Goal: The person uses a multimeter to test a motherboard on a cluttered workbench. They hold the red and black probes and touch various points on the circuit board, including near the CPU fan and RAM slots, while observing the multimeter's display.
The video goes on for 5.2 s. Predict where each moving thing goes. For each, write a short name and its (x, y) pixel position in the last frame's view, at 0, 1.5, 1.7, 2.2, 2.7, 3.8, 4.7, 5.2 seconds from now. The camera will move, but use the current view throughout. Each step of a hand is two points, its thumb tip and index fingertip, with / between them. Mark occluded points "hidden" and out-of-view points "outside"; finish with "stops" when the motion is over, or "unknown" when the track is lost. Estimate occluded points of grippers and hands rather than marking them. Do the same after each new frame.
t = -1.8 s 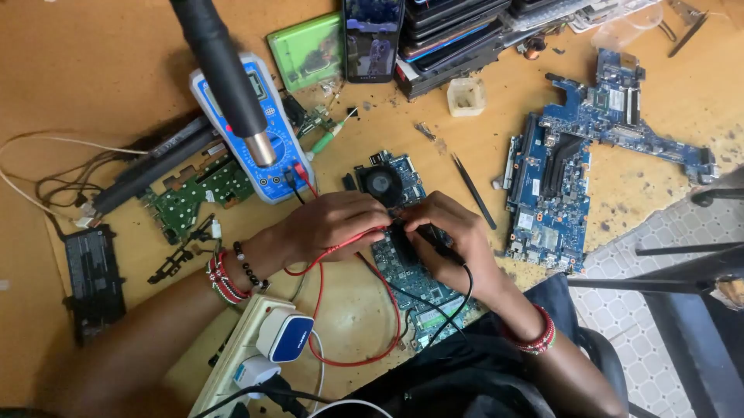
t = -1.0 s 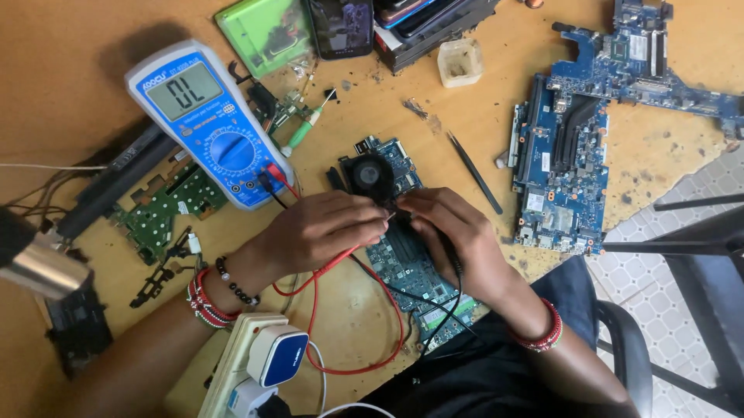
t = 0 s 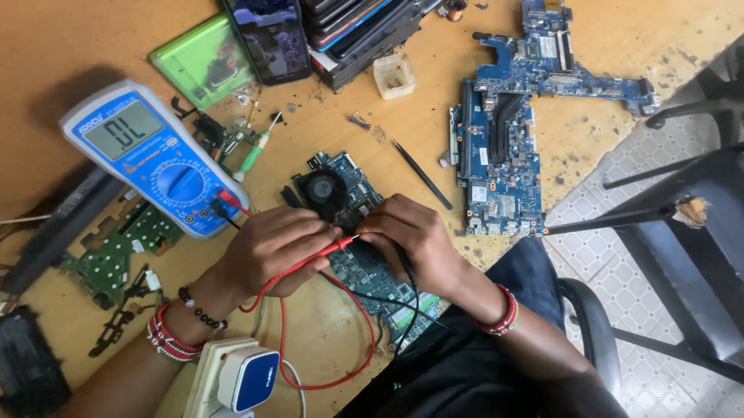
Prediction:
red multimeter probe: (325, 251) (278, 241) (280, 219) (285, 224) stops
black multimeter probe: (395, 247) (417, 214) (409, 217) (393, 218) (392, 221) stops
left hand: (326, 261)/(341, 237) (298, 227)/(296, 230) (297, 216)/(298, 221) (303, 221)/(292, 230) (301, 220)/(290, 233) stops
right hand: (362, 231)/(358, 231) (393, 201)/(400, 192) (379, 217)/(387, 209) (369, 219)/(371, 214) stops

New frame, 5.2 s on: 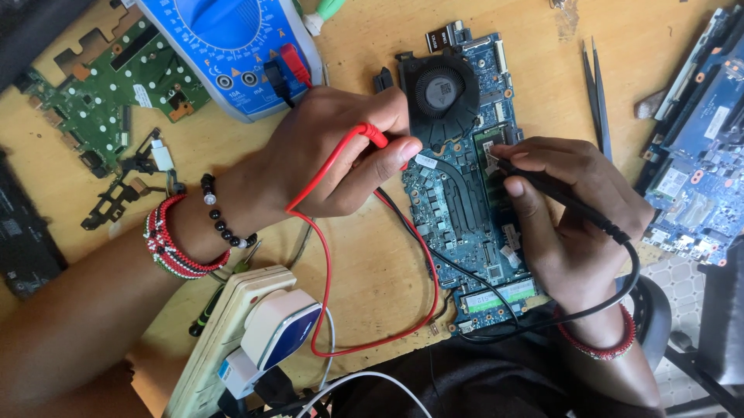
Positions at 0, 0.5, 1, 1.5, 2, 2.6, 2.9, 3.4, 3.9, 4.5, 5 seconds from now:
black multimeter probe: (560, 195) (567, 197) (569, 169) (567, 169) (566, 169) (563, 169) stops
right hand: (511, 172)/(513, 163) (524, 168)/(529, 166) (533, 151)/(536, 141) (531, 147)/(533, 142) (531, 147)/(535, 145) (531, 148)/(532, 144) stops

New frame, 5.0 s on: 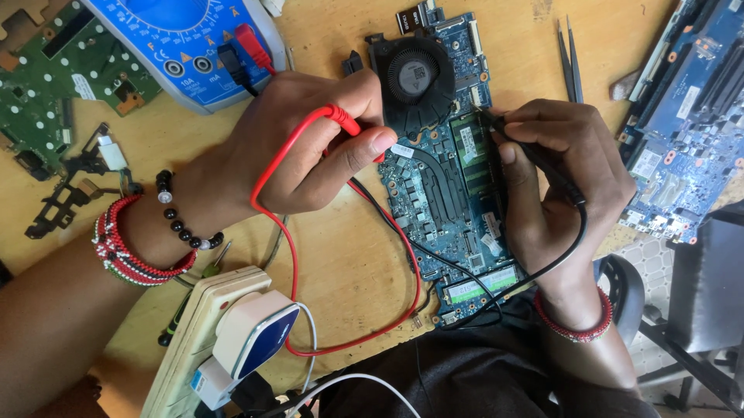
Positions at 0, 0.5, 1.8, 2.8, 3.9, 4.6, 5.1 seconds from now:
red multimeter probe: (350, 125) (351, 126) (324, 150) (348, 138) (357, 138) stops
black multimeter probe: (539, 158) (540, 158) (539, 160) (523, 166) (463, 137) stops
left hand: (387, 132)/(352, 142) (389, 131)/(351, 143) (367, 130)/(358, 145) (379, 151)/(356, 156) (392, 149)/(358, 153) stops
right hand: (507, 136)/(509, 135) (507, 137)/(510, 134) (509, 145)/(516, 137) (492, 151)/(496, 144) (434, 144)/(440, 137) stops

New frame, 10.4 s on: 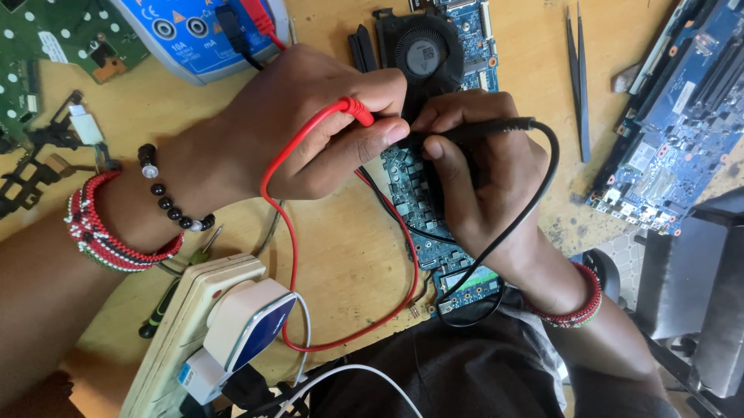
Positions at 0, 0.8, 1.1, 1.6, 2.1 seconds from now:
left hand: (402, 125)/(368, 132) (398, 126)/(351, 135) (401, 118)/(359, 140) stops

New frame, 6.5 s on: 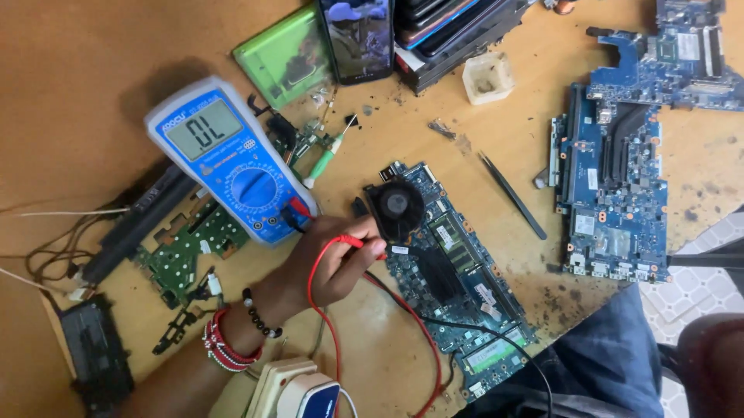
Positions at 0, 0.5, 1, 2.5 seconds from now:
black multimeter probe: hidden hidden (623, 377) (483, 266)

